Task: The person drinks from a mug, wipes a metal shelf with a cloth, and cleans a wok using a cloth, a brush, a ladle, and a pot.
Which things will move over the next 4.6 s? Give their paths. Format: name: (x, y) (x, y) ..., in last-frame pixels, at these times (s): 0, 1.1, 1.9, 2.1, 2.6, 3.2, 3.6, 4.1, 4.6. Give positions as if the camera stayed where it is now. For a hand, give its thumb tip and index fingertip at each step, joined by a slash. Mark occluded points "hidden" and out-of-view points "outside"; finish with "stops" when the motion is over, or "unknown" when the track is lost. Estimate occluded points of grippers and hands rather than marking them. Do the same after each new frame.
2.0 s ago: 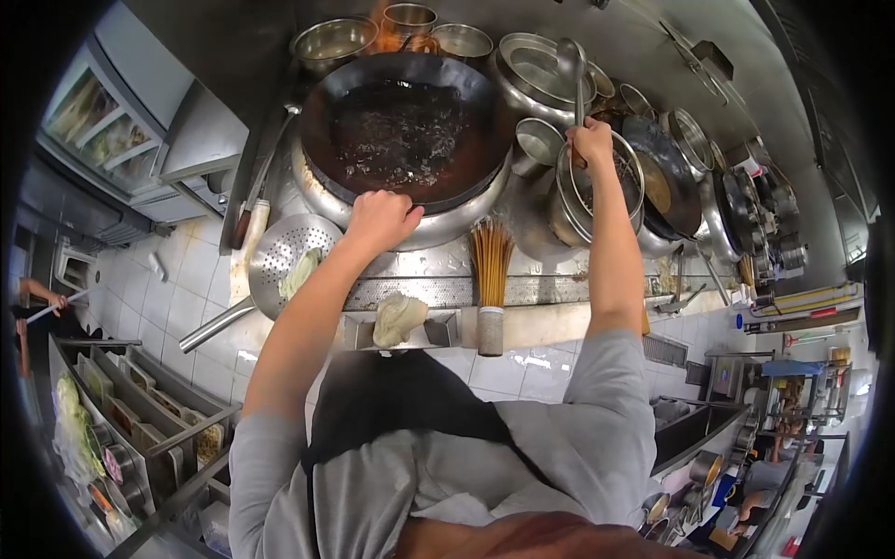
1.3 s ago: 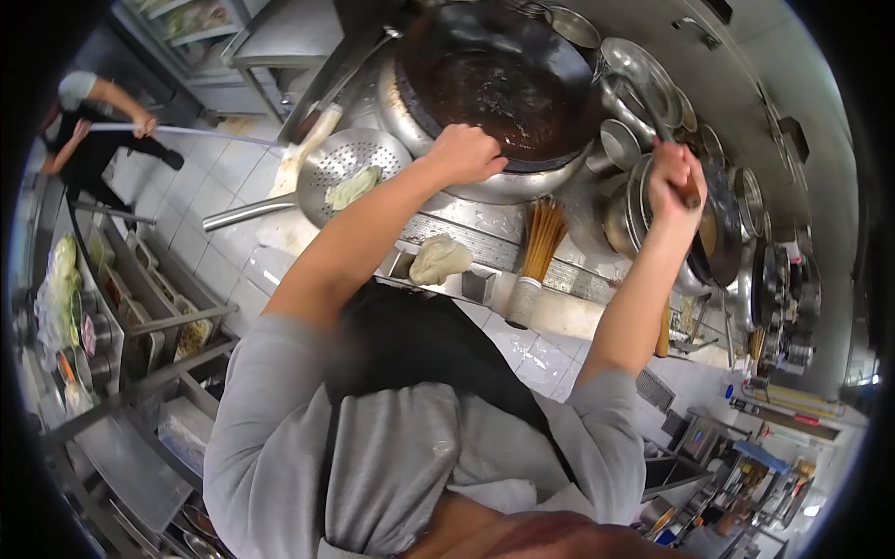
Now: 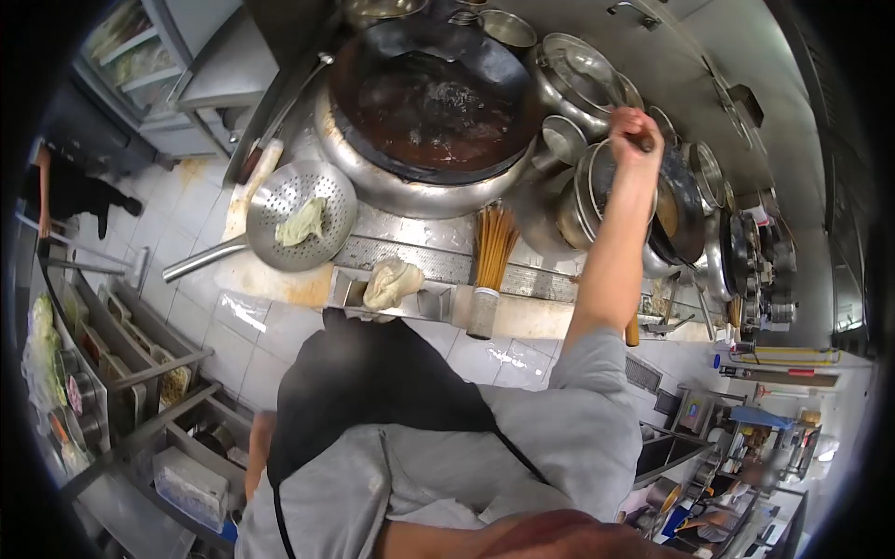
steel ladle with wooden handle: (617, 101) (604, 95) (549, 139) (548, 141) (603, 97) (614, 97) (533, 140) (538, 137) (556, 140)
left hand: (273, 406)/(273, 406) (258, 396)/(256, 388) (283, 328)/(283, 318) (280, 345)/(279, 336) (270, 403)/(267, 393) (275, 356)/(273, 348) (279, 361)/(276, 353) (175, 265)/(180, 270) (225, 137)/(226, 143)
right hand: (639, 111)/(635, 112) (595, 115)/(595, 116) (586, 176)/(571, 173) (563, 198)/(568, 172) (598, 114)/(598, 115) (646, 120)/(637, 118) (563, 192)/(549, 181) (508, 230)/(513, 213) (479, 221)/(482, 221)

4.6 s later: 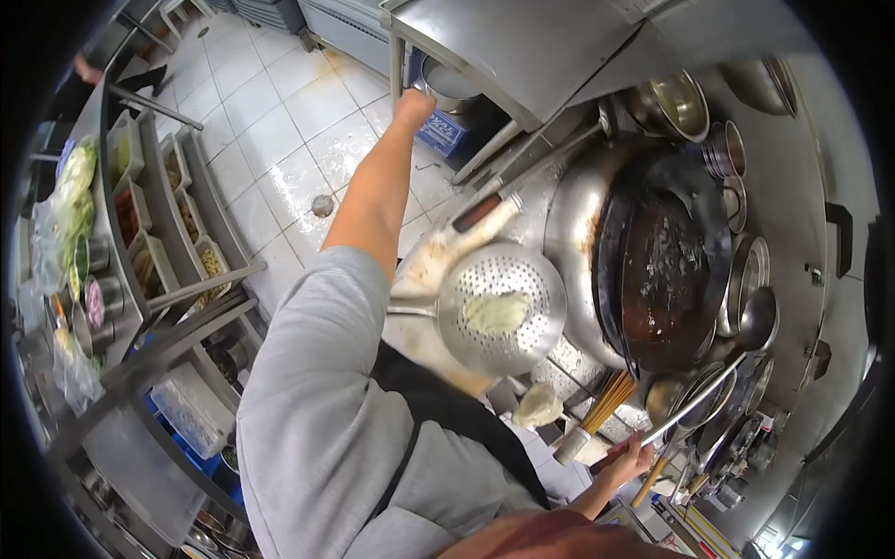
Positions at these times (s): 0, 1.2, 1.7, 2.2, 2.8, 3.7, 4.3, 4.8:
steel ladle with wooden handle: (709, 389) (673, 430) (618, 432) (611, 426) (602, 428) (602, 428) (602, 428) (617, 444)
steel pot with white contents: (450, 81) (402, 126) (324, 252) (439, 358) (483, 335) (507, 289) (524, 331) (529, 326)
pale green cloth: (495, 312) (495, 312) (495, 312) (495, 312) (521, 331) (477, 505) hidden hidden
left hand: (428, 100)/(423, 105) (364, 126)/(363, 131) (250, 274)/(251, 265) (361, 381)/(361, 376) (413, 361)/(411, 358) (466, 298)/(463, 292) (465, 351)/(454, 337) (570, 436)/(586, 435)
right hand: (637, 435)/(638, 433) (615, 457)/(615, 457) (574, 476)/(575, 472) (583, 462)/(592, 461) (540, 368)/(544, 356) (478, 510)/(480, 511) (548, 484)/(537, 477) (566, 483)/(565, 482)

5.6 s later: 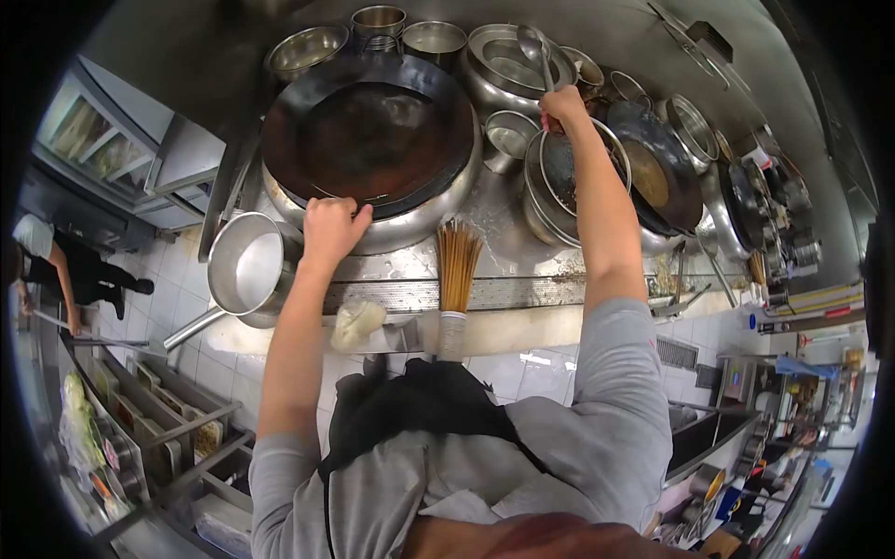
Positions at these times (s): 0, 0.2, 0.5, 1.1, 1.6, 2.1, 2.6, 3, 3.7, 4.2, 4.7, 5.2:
steel ladle with wooden handle: (545, 73) (533, 85) (551, 82) (476, 148) (540, 82) (550, 68) (475, 142) (549, 80) (553, 75) (490, 117) (544, 80) (559, 77)
left hand: (368, 210)/(349, 220) (368, 209)/(350, 218) (368, 210)/(350, 217) (352, 233)/(338, 214) (227, 379)/(218, 375) (330, 447)/(330, 445) (314, 403)/(317, 408) (322, 432)/(322, 439) (323, 429)/(319, 424) (320, 416)/(320, 421) (323, 443)/(323, 443) (324, 418)/(326, 424)
right hand: (543, 102)/(544, 110) (542, 88)/(546, 94) (576, 84)/(566, 86) (500, 199)/(489, 187) (538, 111)/(541, 114) (575, 79)/(561, 82) (502, 188)/(494, 172) (552, 110)/(552, 114) (574, 87)/(547, 87) (512, 175)/(510, 154) (542, 98)/(541, 101) (586, 85)/(570, 84)

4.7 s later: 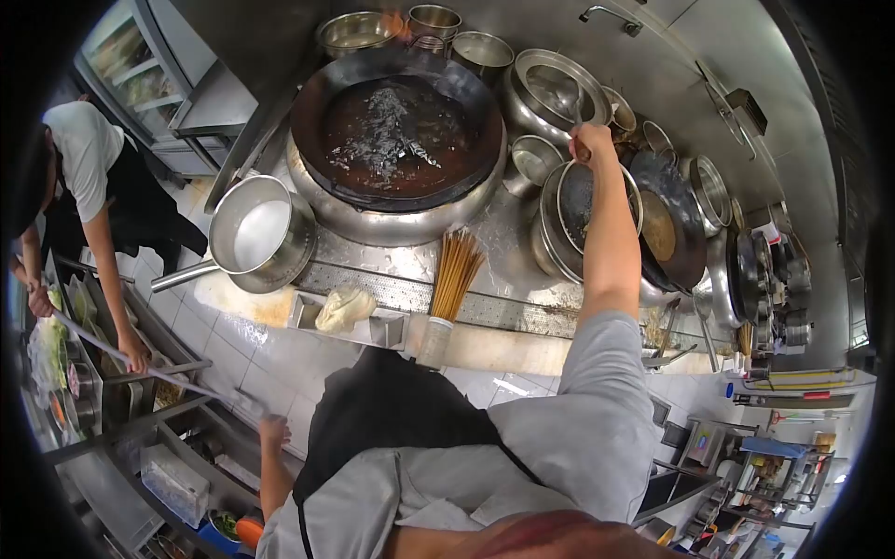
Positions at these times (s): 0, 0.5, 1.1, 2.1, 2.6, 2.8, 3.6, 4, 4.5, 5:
steel ladle with wooden handle: (579, 115) (595, 115) (510, 182) (479, 290) (479, 290) (479, 290) hidden hidden hidden hidden
left hand: (284, 420)/(284, 420) (290, 396)/(292, 402) (314, 387)/(315, 393) (513, 460)/(521, 458) (630, 472)/(633, 469) (660, 460)/(660, 457) (708, 441)/(703, 442) (668, 416)/(659, 411) (693, 399)/(687, 397) (714, 406)/(711, 406)
right hand: (573, 131)/(572, 133) (620, 127)/(605, 123) (493, 273)/(513, 236) (515, 425)/(519, 430) (643, 487)/(640, 488) (641, 501)/(639, 503) (654, 497)/(654, 500) (693, 464)/(684, 463) (673, 449)/(667, 453) (674, 465)/(670, 464)

